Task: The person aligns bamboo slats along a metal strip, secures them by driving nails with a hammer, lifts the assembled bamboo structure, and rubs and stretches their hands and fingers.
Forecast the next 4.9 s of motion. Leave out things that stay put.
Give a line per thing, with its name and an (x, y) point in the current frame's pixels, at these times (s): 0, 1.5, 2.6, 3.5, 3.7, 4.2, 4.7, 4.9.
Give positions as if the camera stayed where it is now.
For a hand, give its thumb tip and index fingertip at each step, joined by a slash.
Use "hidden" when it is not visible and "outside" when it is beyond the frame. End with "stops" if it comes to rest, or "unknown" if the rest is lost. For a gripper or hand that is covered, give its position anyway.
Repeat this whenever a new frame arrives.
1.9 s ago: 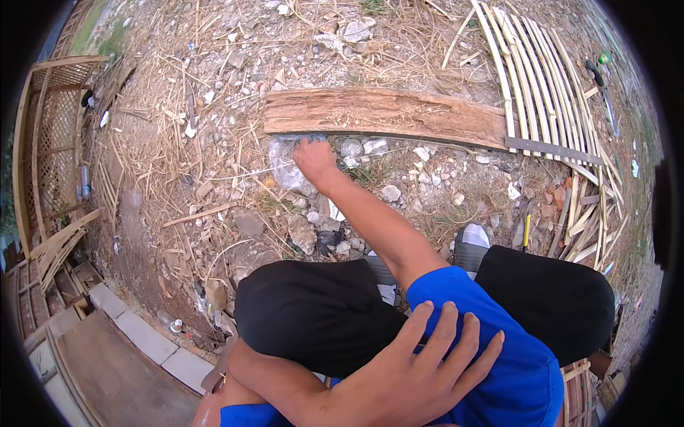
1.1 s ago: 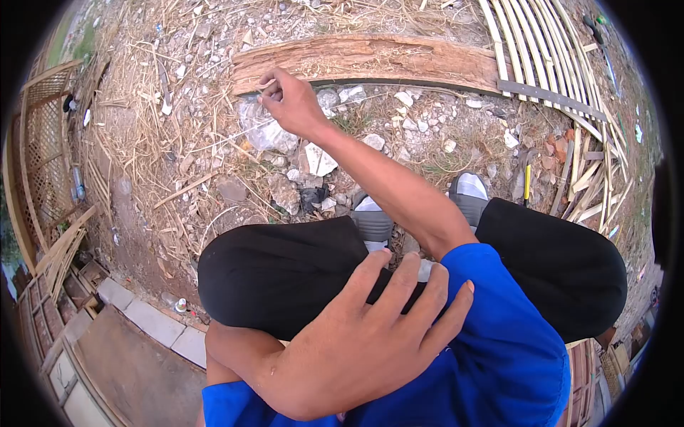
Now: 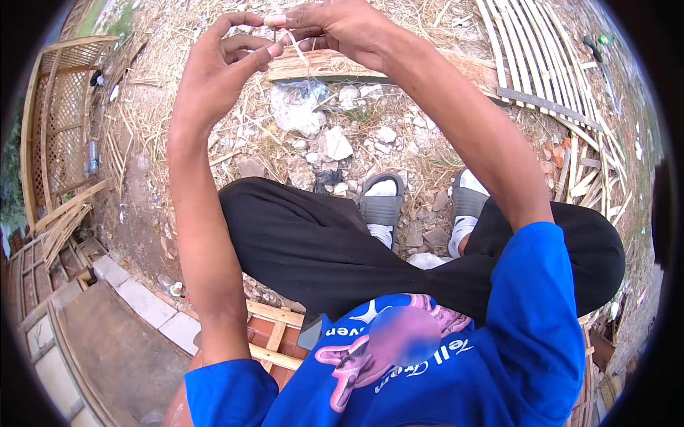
yellow-handled claw hammer: hidden (531, 182) (534, 167) (538, 145) (540, 125) (544, 111) stops
small metal nail: (275, 36) (497, 79) (512, 89) stops
left hand: (279, 48)/(265, 24) (494, 81)/(492, 77) (511, 91)/(510, 87) stops
right hand: (273, 18)/outside (522, 201)/(534, 189) (534, 174)/(536, 171) (537, 152)/(538, 148) (541, 137)/(541, 132) (542, 120)/(543, 115) stops

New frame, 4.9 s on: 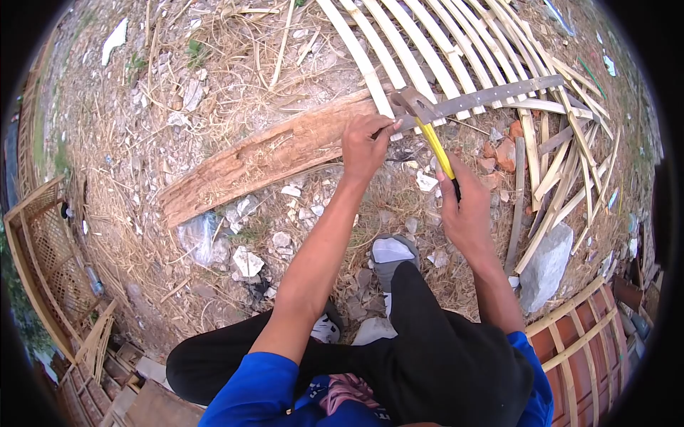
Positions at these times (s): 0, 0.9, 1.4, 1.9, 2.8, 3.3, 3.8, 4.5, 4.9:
yellow-handled claw hammer: (441, 158) (443, 157) (459, 167) (445, 160) (438, 178) (467, 175) (458, 187) (476, 165) (466, 168)
left hand: (395, 127)/(392, 123) (396, 128)/(394, 124) (396, 128)/(393, 125) (397, 129)/(395, 126) (392, 131)/(394, 127) (405, 148)/(400, 108) (391, 152)/(393, 102) (399, 145)/(392, 102) (401, 149)/(392, 103)
right hand: (442, 177)/(445, 159) (442, 178)/(447, 160) (458, 187)/(460, 175) (446, 184)/(451, 163) (435, 194)/(439, 175) (459, 191)/(458, 182) (452, 202)/(451, 192) (468, 171)/(466, 166) (460, 183)/(460, 171)

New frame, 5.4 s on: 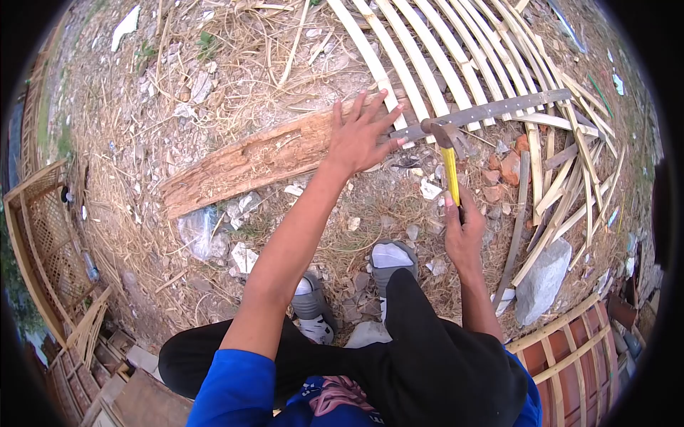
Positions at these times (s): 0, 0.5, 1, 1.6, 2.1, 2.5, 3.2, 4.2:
yellow-handled claw hammer: (452, 181) (439, 177) (446, 176) (448, 183) (442, 183) (434, 183) (451, 181) (437, 179)

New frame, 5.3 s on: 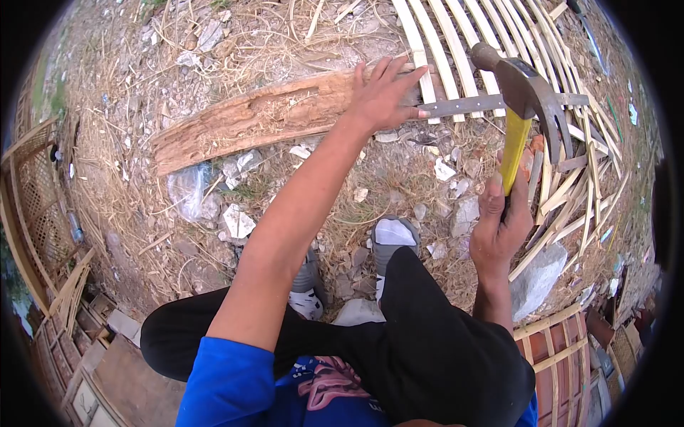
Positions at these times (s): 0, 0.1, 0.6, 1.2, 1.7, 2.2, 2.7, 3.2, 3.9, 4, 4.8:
yellow-handled claw hammer: (512, 155) (468, 164) (462, 154) (477, 161) (493, 181) (484, 175) (473, 173) (464, 149) (472, 142) stops
right hand: (484, 181)/(492, 156) (466, 181)/(474, 160) (462, 177)/(469, 159) (473, 184)/(481, 164) (479, 188)/(481, 188) (474, 183)/(475, 179) (463, 184)/(464, 177) (466, 171)/(472, 153) (472, 169)/(479, 149) stops

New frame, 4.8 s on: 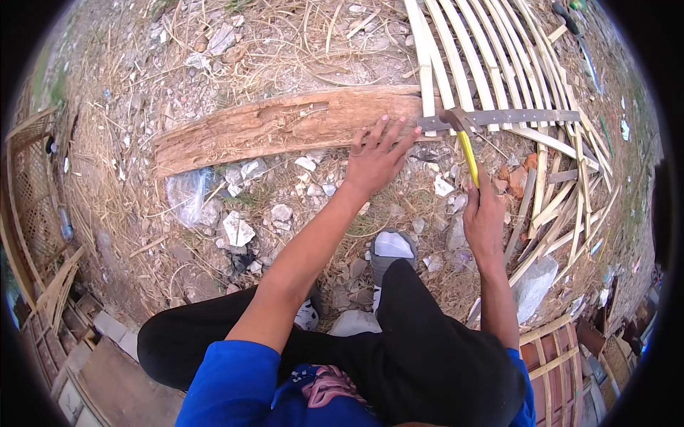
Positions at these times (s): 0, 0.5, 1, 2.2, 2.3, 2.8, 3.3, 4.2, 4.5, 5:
yellow-handled claw hammer: (470, 162) (490, 147) (475, 163) (530, 137) (523, 176) (544, 137) (467, 189) (457, 212) (459, 227) (459, 227)
bamboo slat panel with gray cross strip: (494, 64) (494, 64) (494, 64) (494, 64) (494, 64) (494, 64) (494, 64) (494, 64) (510, 55) (534, 40)
left hand: (404, 154)/(417, 131) (403, 153)/(417, 131) (401, 154)/(418, 132) (400, 153)/(416, 131) (401, 154)/(416, 130) (400, 154)/(406, 128) (396, 165)/(396, 133) (249, 195)/(238, 161) (196, 336)/(180, 321) (229, 344)/(217, 336)
right hand: (472, 184)/(478, 165) (491, 171)/(500, 147) (471, 187)/(480, 166) (509, 176)/(519, 148) (490, 186)/(500, 160) (531, 175)/(535, 151) (467, 212)/(473, 196) (466, 223)/(480, 205) (476, 136)/(470, 114) (515, 104)/(517, 76)

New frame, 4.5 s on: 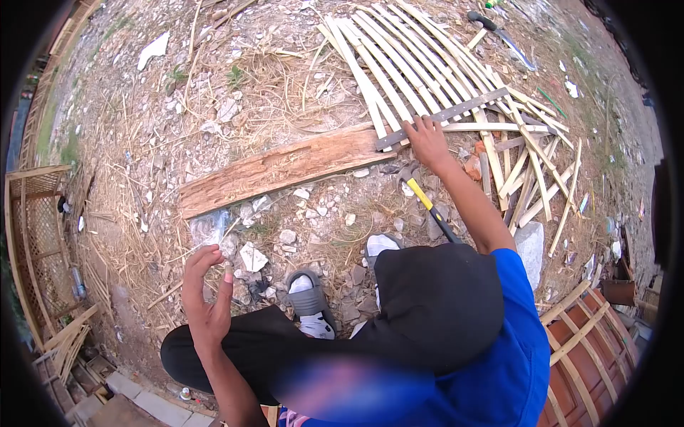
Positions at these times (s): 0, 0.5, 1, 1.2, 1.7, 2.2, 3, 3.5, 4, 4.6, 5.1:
bamboo slat panel with gray cross strip: (419, 72) (418, 52) outside outside outside (266, 118) (288, 114) (224, 117) (175, 123) (212, 82) (234, 96)
left hand: (223, 274)/(215, 253) (249, 273)/(242, 254) (261, 291)/(251, 270) (266, 296)/(257, 274) (97, 334)/(39, 297) (84, 247)/(133, 214) (110, 204)/(107, 195) (38, 261)/(19, 247) (113, 211)/(94, 192) (249, 200)/(229, 165) (246, 207)/(245, 189)
right hand: (418, 140)/(408, 124) (421, 99)/(414, 81) outside unknown

